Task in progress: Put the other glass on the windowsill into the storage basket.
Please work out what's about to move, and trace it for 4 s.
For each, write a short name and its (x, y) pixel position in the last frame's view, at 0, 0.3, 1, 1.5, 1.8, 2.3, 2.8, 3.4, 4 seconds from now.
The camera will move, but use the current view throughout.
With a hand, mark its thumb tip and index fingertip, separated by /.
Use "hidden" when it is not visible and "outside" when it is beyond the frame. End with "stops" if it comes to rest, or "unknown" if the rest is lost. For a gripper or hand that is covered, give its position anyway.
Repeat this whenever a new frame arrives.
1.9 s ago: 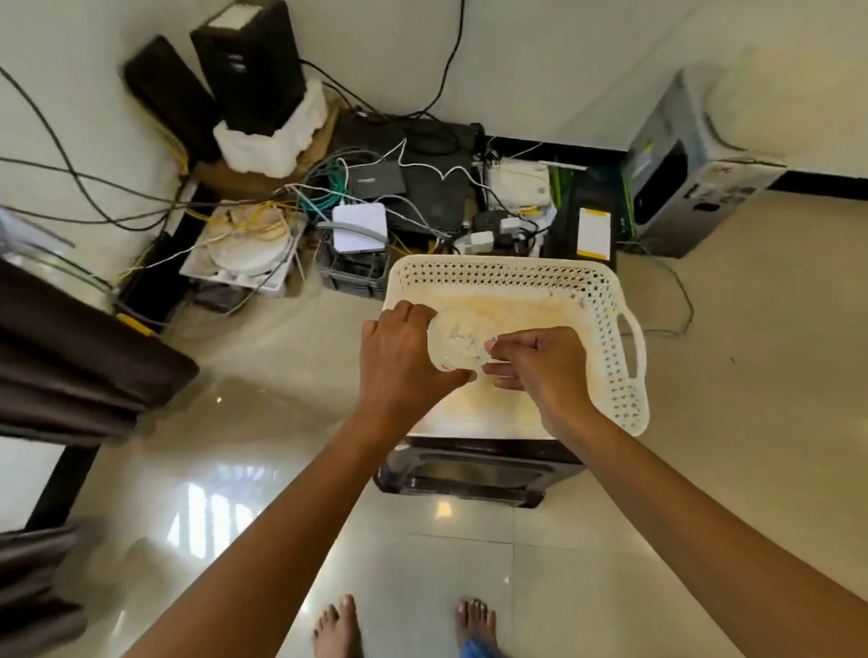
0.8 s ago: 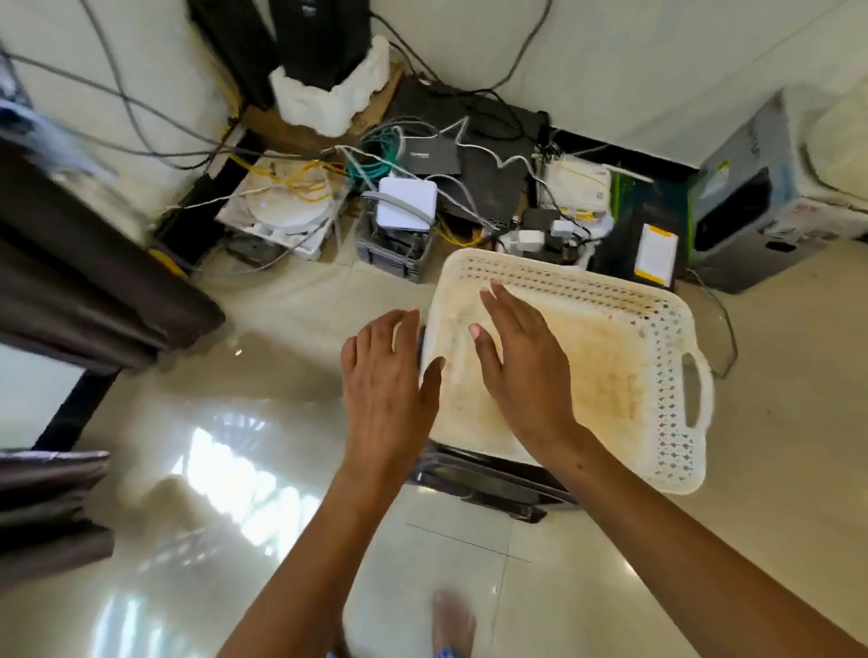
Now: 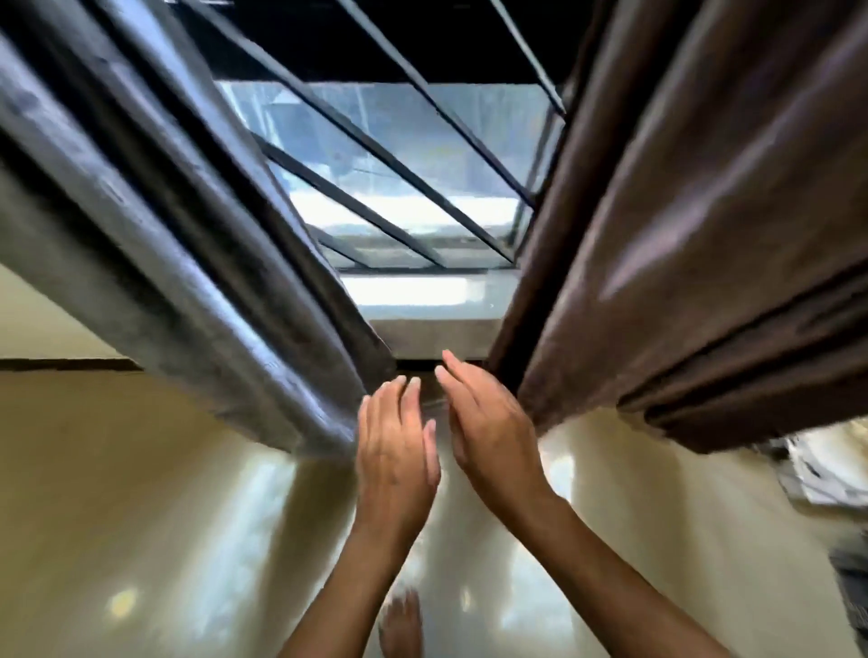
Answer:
clear cut-pattern glass: hidden hidden (502, 273) (485, 299) (458, 375) (646, 582) outside outside outside
left hand: (425, 421)/(413, 386) (409, 342)/(405, 317) (497, 291)/(480, 269) (486, 325)/(465, 296) (473, 405)/(441, 362) (670, 651)/(638, 560) outside outside outside
right hand: (454, 406)/(443, 371) (429, 313)/(420, 291) (520, 277)/(531, 284) (498, 309)/(496, 320) (484, 387)/(478, 401) (668, 624)/(654, 645) outside outside outside

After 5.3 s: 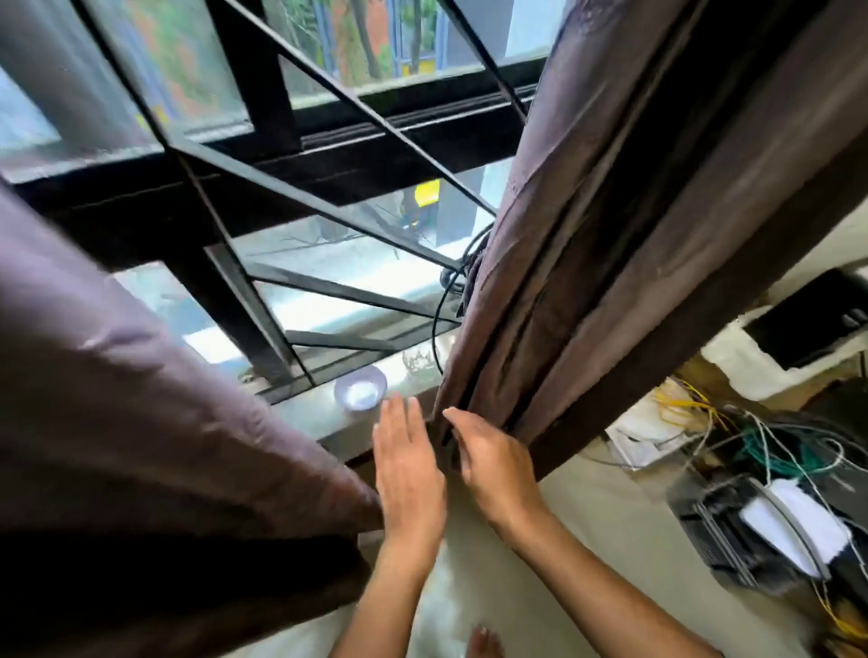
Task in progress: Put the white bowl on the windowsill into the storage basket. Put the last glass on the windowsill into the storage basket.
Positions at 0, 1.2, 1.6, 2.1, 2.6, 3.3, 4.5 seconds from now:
small white bowl: (361, 389) (365, 395) (436, 484) outside outside outside hidden
left hand: (416, 478)/(410, 413) (349, 419)/(336, 381) (443, 518)/(412, 458) outside outside outside (382, 383)/(366, 370)
right hand: (455, 430)/(443, 418) (386, 402)/(385, 407) (464, 503)/(458, 511) outside outside outside (392, 387)/(393, 374)

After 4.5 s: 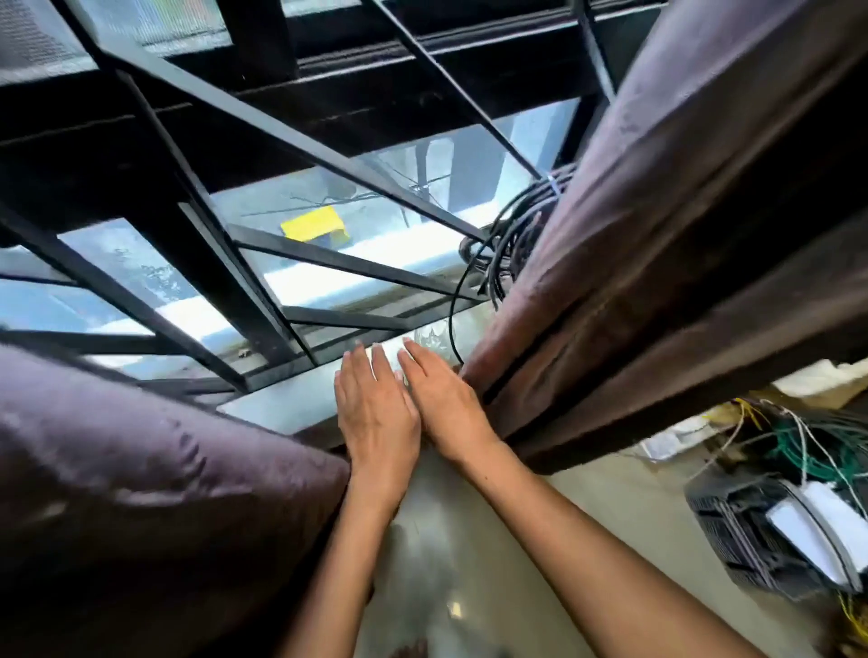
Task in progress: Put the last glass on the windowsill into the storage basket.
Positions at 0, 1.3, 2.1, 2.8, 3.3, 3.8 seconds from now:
clear cut-pattern glass: (433, 342) (416, 366) (613, 646) hidden outside outside
left hand: (396, 374)/(377, 356) (408, 388)/(408, 393) outside/(600, 603) unknown
right hand: (407, 380)/(407, 362) (438, 378)/(437, 340) outside/(616, 584) unknown

